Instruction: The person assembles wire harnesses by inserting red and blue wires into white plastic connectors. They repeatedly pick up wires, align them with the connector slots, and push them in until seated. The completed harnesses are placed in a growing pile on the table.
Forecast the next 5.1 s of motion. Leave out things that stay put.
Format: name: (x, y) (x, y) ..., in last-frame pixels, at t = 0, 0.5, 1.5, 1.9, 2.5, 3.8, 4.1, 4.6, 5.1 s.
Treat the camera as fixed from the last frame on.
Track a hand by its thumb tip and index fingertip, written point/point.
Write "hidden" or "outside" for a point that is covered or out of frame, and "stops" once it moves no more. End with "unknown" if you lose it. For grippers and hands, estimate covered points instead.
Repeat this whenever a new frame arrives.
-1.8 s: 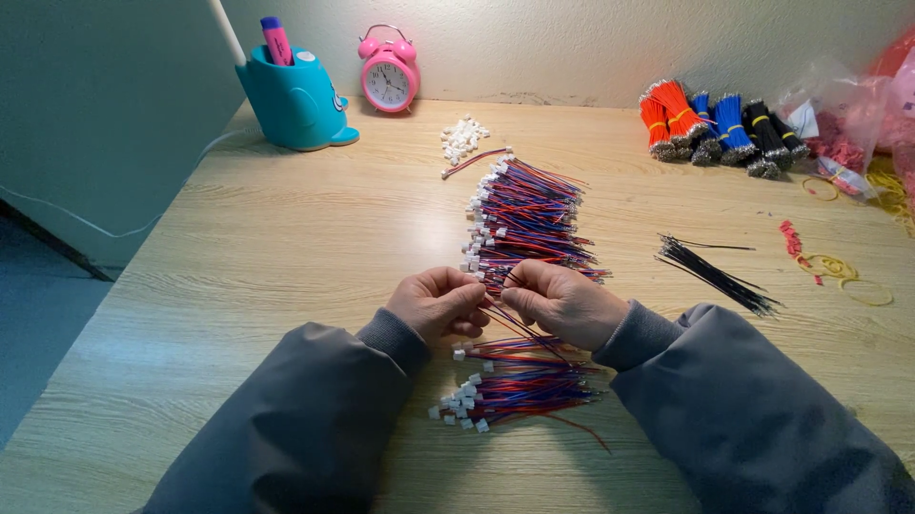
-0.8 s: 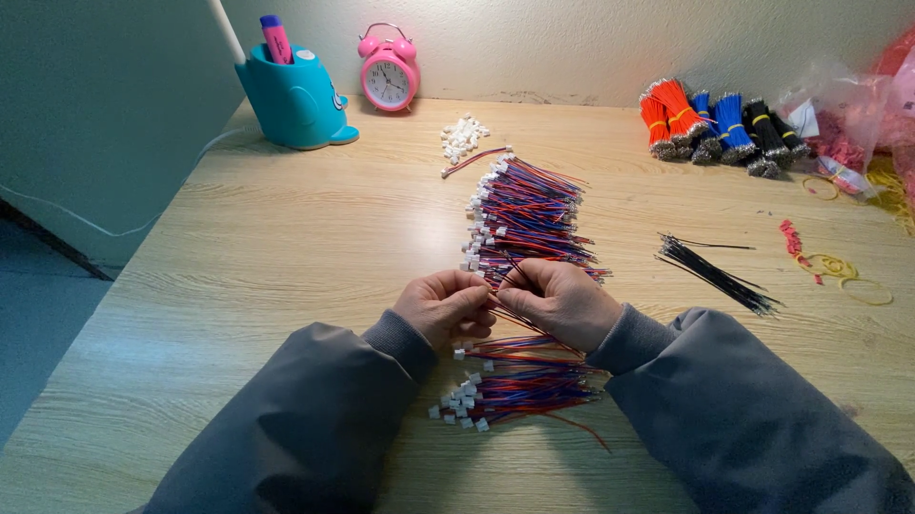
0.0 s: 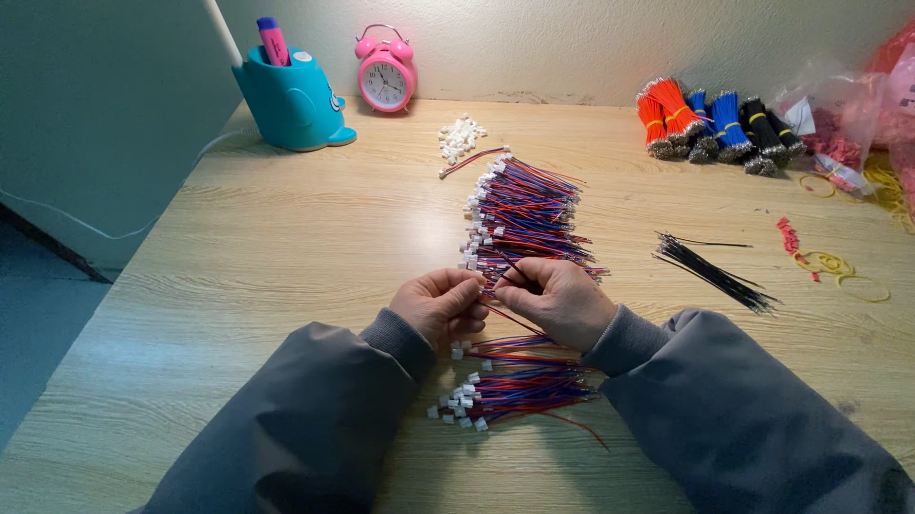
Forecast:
wire harness with white connector: (518, 318) (517, 319) (519, 316) (518, 309) (514, 305) (515, 289) stops
right hand: (495, 293)/(494, 293) (500, 294)/(501, 297) (502, 276)/(500, 283) (514, 258)/(508, 263) (491, 288)/(486, 295) (501, 276)/(499, 281) (500, 274)/(501, 283) (502, 278)/(504, 288) (505, 277)/(507, 292)

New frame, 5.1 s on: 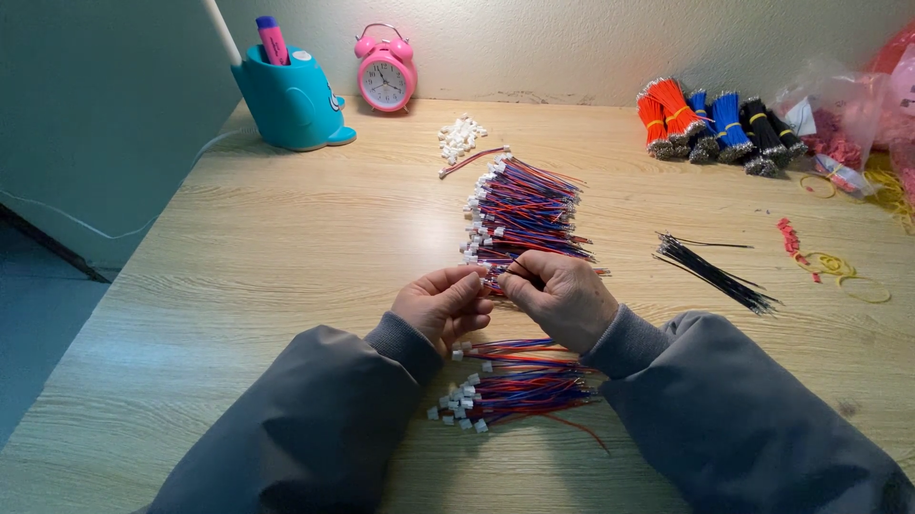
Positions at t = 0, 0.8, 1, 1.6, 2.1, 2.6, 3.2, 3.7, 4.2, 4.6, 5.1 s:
few loose black wires: (525, 273) (518, 279) (520, 249) (505, 293) (506, 277) (508, 283) (502, 285) (508, 274) (509, 264) (515, 268) (517, 266)
wire harness with white connector: (518, 291) (518, 293) (520, 288) (507, 312) hidden hidden hidden hidden hidden hidden hidden
wire harness with white connector: hidden hidden hidden (510, 344) (511, 342) (517, 340) (518, 313) (517, 311) (521, 321) (521, 317) (520, 296)
left hand: (475, 277)/(482, 272) (483, 284)/(487, 279) (478, 274)/(479, 267) (476, 322)/(474, 298) (480, 349)/(480, 334) (476, 340)/(474, 330) (488, 304)/(484, 294) (487, 300)/(483, 290) (485, 292)/(482, 291) (473, 283)/(480, 275) (475, 288)/(478, 275)
right hand: (506, 277)/(508, 292) (503, 281)/(501, 289) (517, 242)/(512, 259) (497, 294)/(499, 300) (504, 288)/(508, 291) (499, 296)/(499, 304) (496, 296)/(497, 304) (494, 286)/(496, 294) (502, 274)/(495, 279) (497, 287)/(498, 291) (503, 291)/(501, 291)

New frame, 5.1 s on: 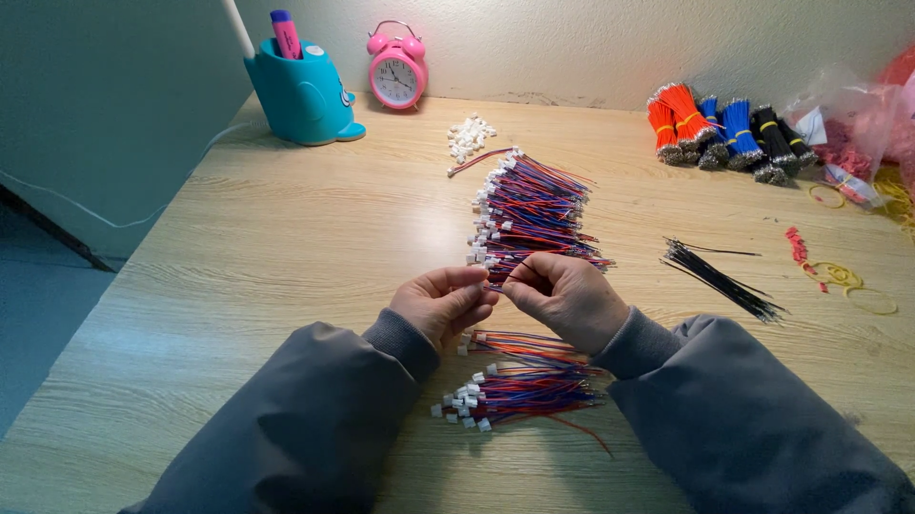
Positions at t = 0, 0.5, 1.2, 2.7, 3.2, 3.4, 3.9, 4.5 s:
few loose black wires: (523, 267) (518, 275) (518, 274) (520, 246) (500, 298) (500, 300) (508, 291) (507, 290)
wire harness with white connector: hidden hidden hidden (522, 337) (522, 337) (517, 336) (516, 332) (509, 307)
left hand: (480, 288)/(483, 275) (477, 287)/(478, 270) (481, 290)/(478, 267) (482, 283)/(480, 260) (474, 336)/(474, 327) (468, 334)/(472, 327) (468, 333)/(472, 322) (477, 308)/(480, 296)
right hand: (508, 291)/(506, 291) (507, 296)/(506, 297) (508, 292)/(505, 294) (522, 249)/(514, 243) (502, 297)/(499, 301) stops

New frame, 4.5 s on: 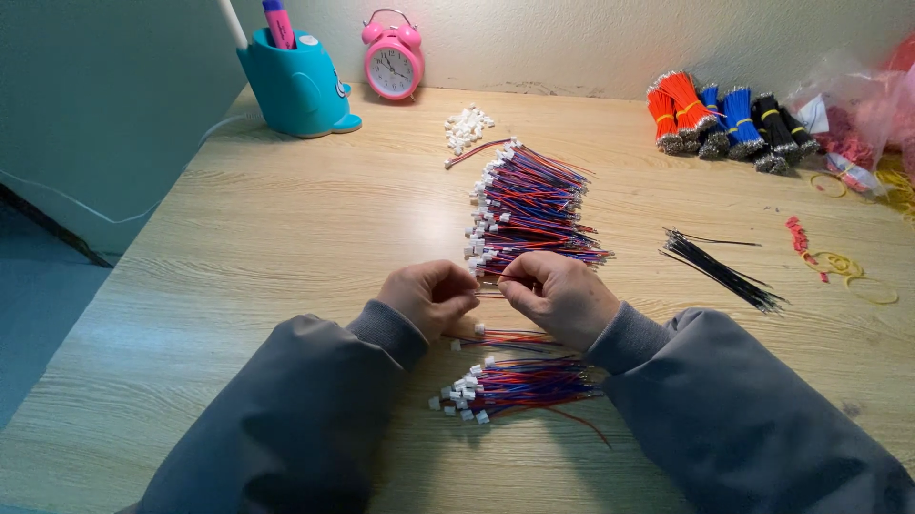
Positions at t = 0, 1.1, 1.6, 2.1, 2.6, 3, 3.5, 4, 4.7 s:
few loose black wires: (506, 280) (509, 278) (509, 280) (509, 281) (511, 253) (507, 266) (501, 281) stops
wire harness with white connector: (523, 336) (523, 336) (523, 336) (523, 336) (523, 336) (523, 336) (521, 334) (513, 297) (518, 291)
left hand: (476, 299)/(479, 286) (481, 289)/(476, 269) (479, 289)/(475, 270) (485, 294)/(482, 275) (483, 275)/(479, 256) (482, 321)/(478, 297) (485, 333)/(482, 323) (482, 295)/(480, 281) (478, 287)/(476, 273)
right hand: (507, 288)/(504, 289) (507, 288)/(502, 287) (507, 290)/(501, 288) (503, 288)/(499, 290) (513, 252)/(508, 255) (511, 266)/(508, 264) (503, 278)/(500, 282) (506, 272)/(501, 275) (505, 286)/(500, 284)

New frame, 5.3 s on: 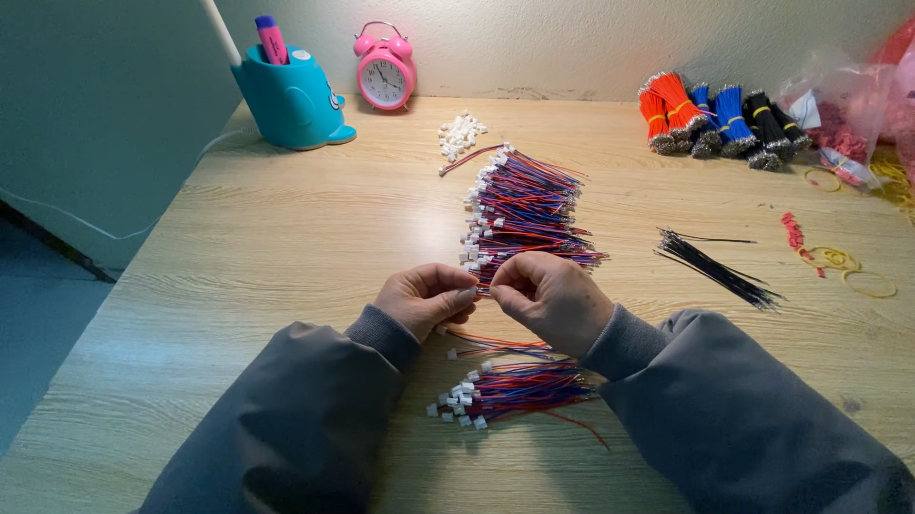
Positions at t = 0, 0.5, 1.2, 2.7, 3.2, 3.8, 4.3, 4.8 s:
bundle of black wires: (716, 268) (716, 268) (721, 265) (726, 242) (583, 293) (566, 294) (562, 285) (544, 285)
wire harness with white connector: (495, 340) (495, 340) (495, 340) (495, 340) (495, 340) (495, 340) (501, 312) (529, 299)
left hand: (475, 295)/(473, 281) (481, 298)/(477, 283) (469, 284)/(471, 264) (459, 275)/(463, 259) (486, 237)/(499, 199) (420, 327)/(423, 302) (448, 305)/(449, 300) (495, 288)/(494, 279)
right hand: (499, 291)/(493, 291) (493, 291)/(490, 294) (697, 265)/(704, 238) (692, 241)/(692, 242) (548, 282)/(543, 279) (521, 271)/(517, 269) (516, 277)/(517, 287) (512, 284)/(517, 297)

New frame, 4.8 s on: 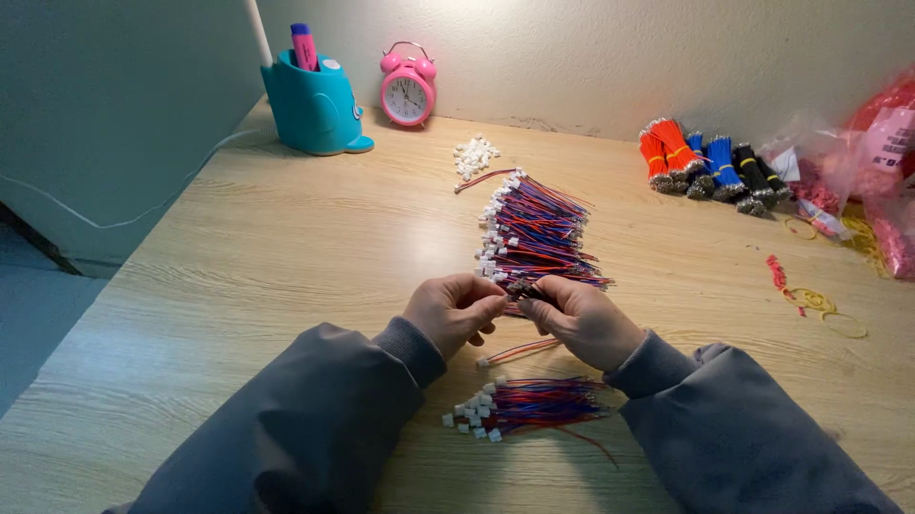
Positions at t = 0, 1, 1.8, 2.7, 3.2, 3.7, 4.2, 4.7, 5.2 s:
bundle of black wires: (546, 298) (551, 305) (544, 305) (543, 308) (540, 312) (611, 247) (547, 290) (546, 299) (551, 302)
left hand: (503, 303)/(502, 296) (502, 309)/(503, 303) (493, 300)/(498, 300) (492, 303)/(500, 298) (499, 309)/(502, 302) (485, 290)/(488, 288) (497, 291)/(494, 278) (497, 298)/(498, 294) (499, 301)/(501, 299)
right hand: (519, 302)/(524, 314) (505, 303)/(511, 307) (524, 309)/(522, 306) (521, 314)/(518, 312) (515, 314)/(515, 316) (584, 240)/(575, 248) (526, 290)/(530, 309) (514, 301)/(513, 308) (508, 301)/(509, 302)

